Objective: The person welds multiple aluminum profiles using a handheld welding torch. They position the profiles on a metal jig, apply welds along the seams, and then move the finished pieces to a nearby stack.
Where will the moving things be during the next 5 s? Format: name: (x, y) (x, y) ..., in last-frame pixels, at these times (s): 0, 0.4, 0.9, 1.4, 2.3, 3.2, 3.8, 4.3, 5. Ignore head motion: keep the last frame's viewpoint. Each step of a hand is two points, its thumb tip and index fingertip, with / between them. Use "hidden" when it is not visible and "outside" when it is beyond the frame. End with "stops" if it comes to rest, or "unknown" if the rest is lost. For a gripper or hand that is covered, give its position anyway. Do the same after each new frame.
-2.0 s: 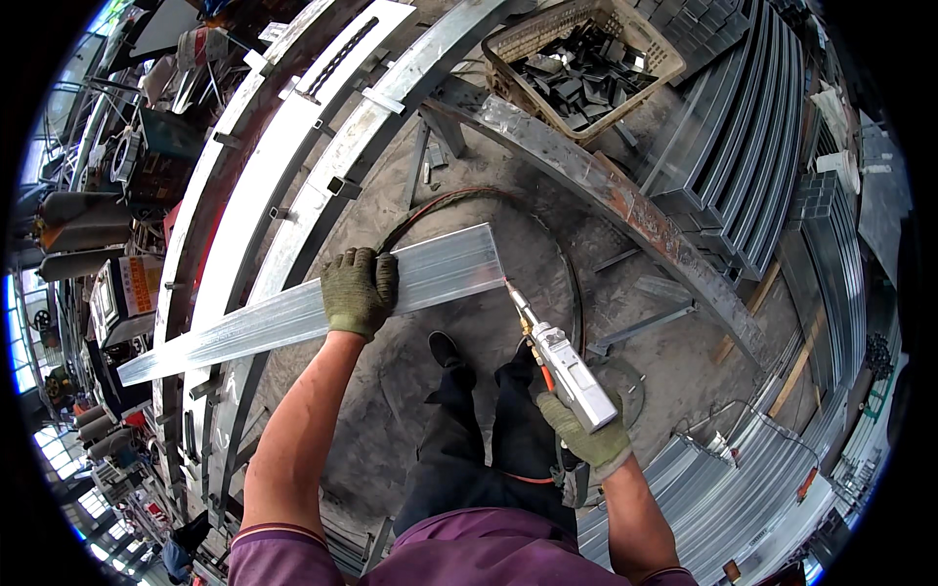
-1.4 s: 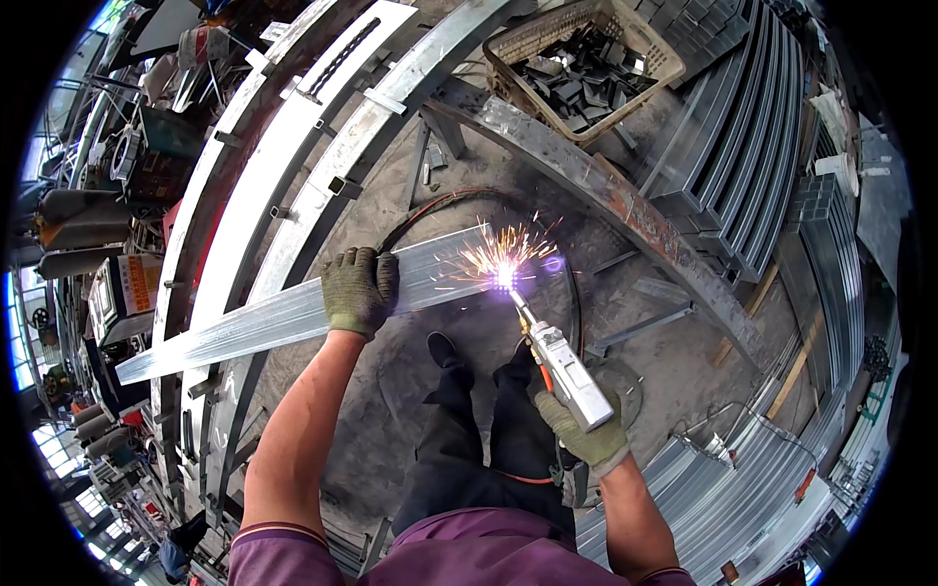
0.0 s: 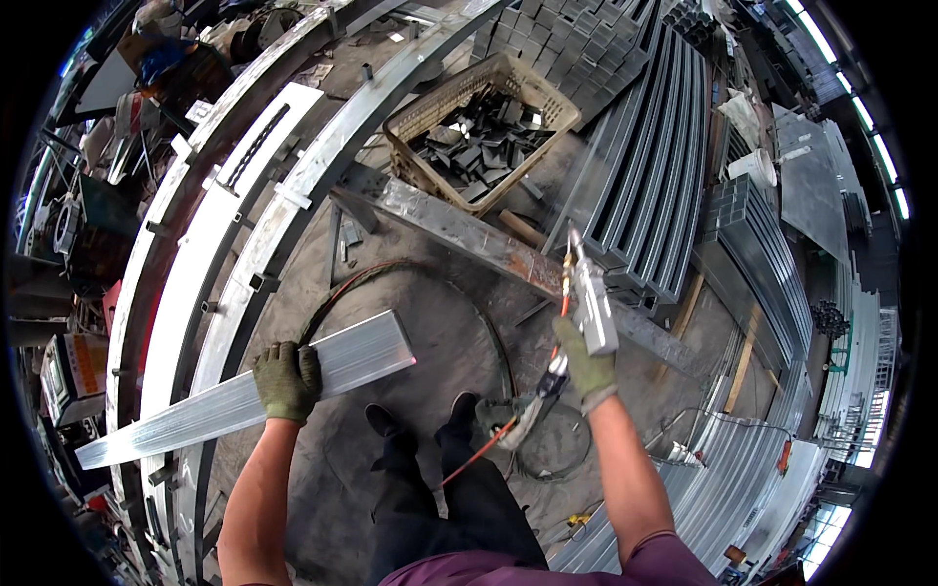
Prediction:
handheld welding torch: (591, 305) (598, 185) (547, 223) (563, 247) stops
long rectangular aluminum profile: (243, 400) (236, 400) (231, 397) (233, 397) (209, 418) (246, 408) (314, 413) (308, 415) (415, 463)
left hand: (307, 351)/(298, 352) (303, 354)/(296, 358) (293, 353)/(284, 354) (293, 346)/(285, 352) (318, 339)/(303, 336) (193, 426)/(182, 424) (261, 414)/(250, 413) (213, 436)/(198, 434) (293, 475)/(261, 459)
right hand: (557, 320)/(572, 289) (568, 201)/(575, 205) (546, 252)/(552, 250) (566, 298)/(569, 298) (500, 443)/(498, 444) (410, 463)/(419, 463) (335, 414)/(335, 412) (328, 417)/(330, 413) (457, 470)/(455, 457)

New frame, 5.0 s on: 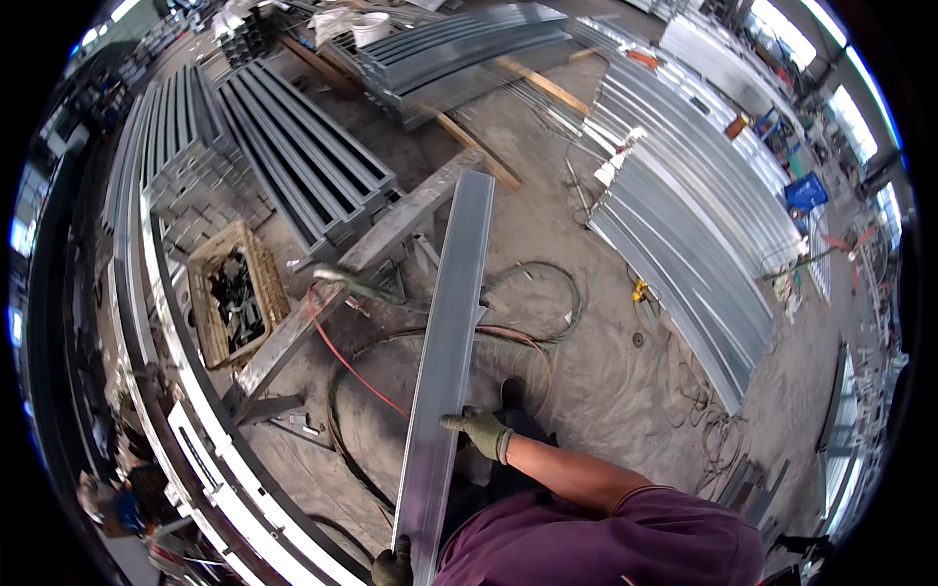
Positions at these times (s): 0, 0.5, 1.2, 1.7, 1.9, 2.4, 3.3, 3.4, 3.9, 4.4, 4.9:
long rectangular aluminum profile: (431, 447) (500, 347) (560, 252) (586, 167) (586, 140) (564, 70) (526, 54) (522, 51) (522, 51) (498, 52) (494, 56)
left hand: (406, 541)/(401, 559) (453, 459)/(430, 496) (496, 330)/(469, 362) (521, 225)/(497, 254) (531, 181)/(504, 211) (537, 88)/(525, 107) (499, 83)/(478, 77) (495, 81)/(475, 73) (502, 68)/(488, 66) (497, 68)/(491, 72) (500, 65)/(496, 70)
right hand: (440, 418)/(440, 413) (524, 320)/(516, 321) (571, 247)/(562, 254) (587, 171)/(582, 180) (586, 142)/(580, 152) (571, 72)/(564, 82) (527, 58)/(529, 65) (523, 53)/(525, 60) (530, 58)/(532, 63) (532, 60)/(534, 66) (533, 64)/(534, 68)

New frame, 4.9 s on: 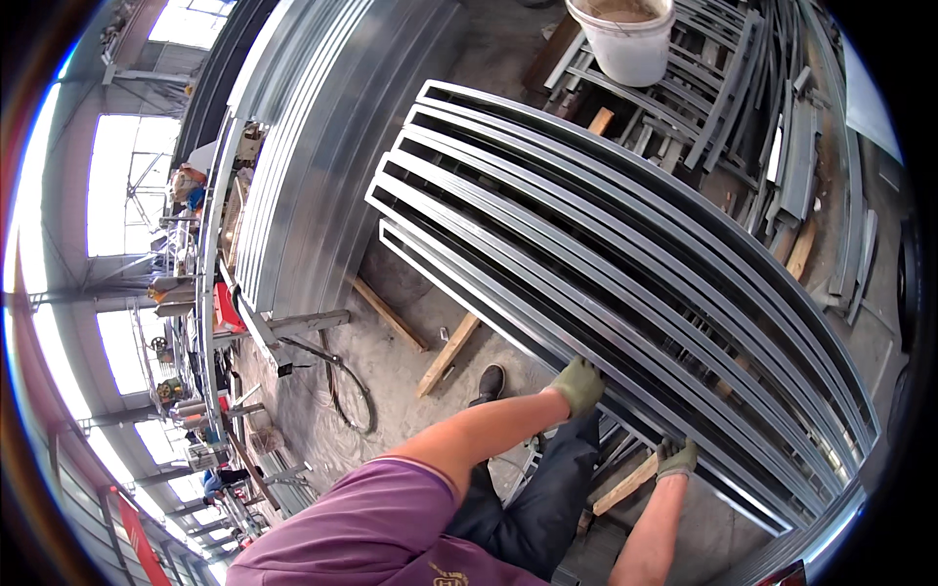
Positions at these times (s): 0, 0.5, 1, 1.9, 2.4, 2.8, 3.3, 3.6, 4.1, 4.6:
long rectangular aluminum profile: (586, 384) (567, 350) (497, 324) (497, 324) (497, 324) hidden hidden hidden hidden hidden
long rectangular aluminum profile: hidden hidden hidden (389, 510) (389, 510) (389, 510) (389, 510) (389, 510) (389, 510) (414, 484)
left hand: (592, 390)/(596, 376) (545, 335)/(545, 337) (511, 372)/(511, 363) (508, 559)/(518, 565) (498, 550)/(514, 551) (418, 523)/(431, 519) (419, 540)/(427, 528) (400, 526)/(414, 511) (423, 468)/(431, 457) (434, 447)/(460, 442)
right hand: (693, 434)/(681, 435) (701, 446)/(695, 444) (606, 423)/(610, 422) (503, 331)/(510, 331) (450, 342)/(456, 340) (390, 375)/(395, 375) (357, 401)/(362, 400) (323, 439)/(330, 435) (332, 432)/(331, 428) (325, 443)/(324, 441)

